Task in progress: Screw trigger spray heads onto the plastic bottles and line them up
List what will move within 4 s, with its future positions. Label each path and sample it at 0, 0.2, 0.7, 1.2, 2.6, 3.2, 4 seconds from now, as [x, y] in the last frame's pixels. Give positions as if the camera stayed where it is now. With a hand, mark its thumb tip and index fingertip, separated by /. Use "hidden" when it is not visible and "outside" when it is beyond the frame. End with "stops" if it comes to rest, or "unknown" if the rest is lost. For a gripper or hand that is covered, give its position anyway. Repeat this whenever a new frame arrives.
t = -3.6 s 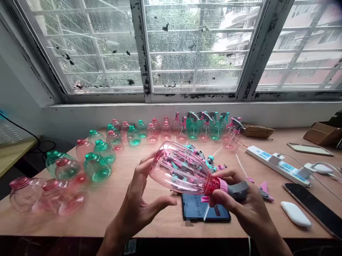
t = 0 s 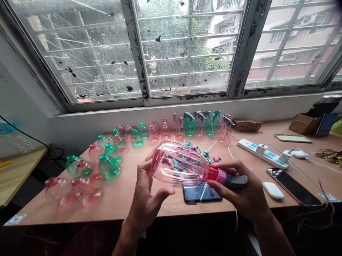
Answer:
clear pink plastic bottle: [182, 165] [182, 167] [184, 170] [183, 166] [178, 167] [167, 172] [152, 173]
pink and grey trigger spray head: [234, 181] [233, 184] [237, 182] [233, 175] [217, 173] [203, 181] [196, 184]
left hand: [170, 186]/[160, 160] [171, 182]/[160, 158] [176, 190]/[161, 164] [171, 184]/[160, 163] [164, 181]/[158, 162] [151, 161]/[156, 149] [121, 172]/[135, 151]
right hand: [206, 180]/[212, 171] [208, 183]/[212, 174] [215, 184]/[215, 177] [215, 169]/[212, 170] [203, 170]/[200, 178] [186, 185]/[188, 176] [195, 192]/[189, 182]

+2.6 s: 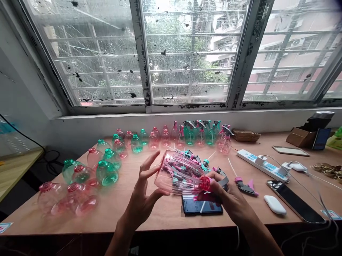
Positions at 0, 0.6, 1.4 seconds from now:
clear pink plastic bottle: [181, 175] [170, 180] [155, 180]
pink and grey trigger spray head: [220, 183] [205, 191] [199, 194]
left hand: [167, 189]/[161, 170] [154, 168]/[159, 156] [125, 178]/[139, 157]
right hand: [206, 180]/[202, 188] [188, 195]/[190, 185] [197, 203]/[192, 191]

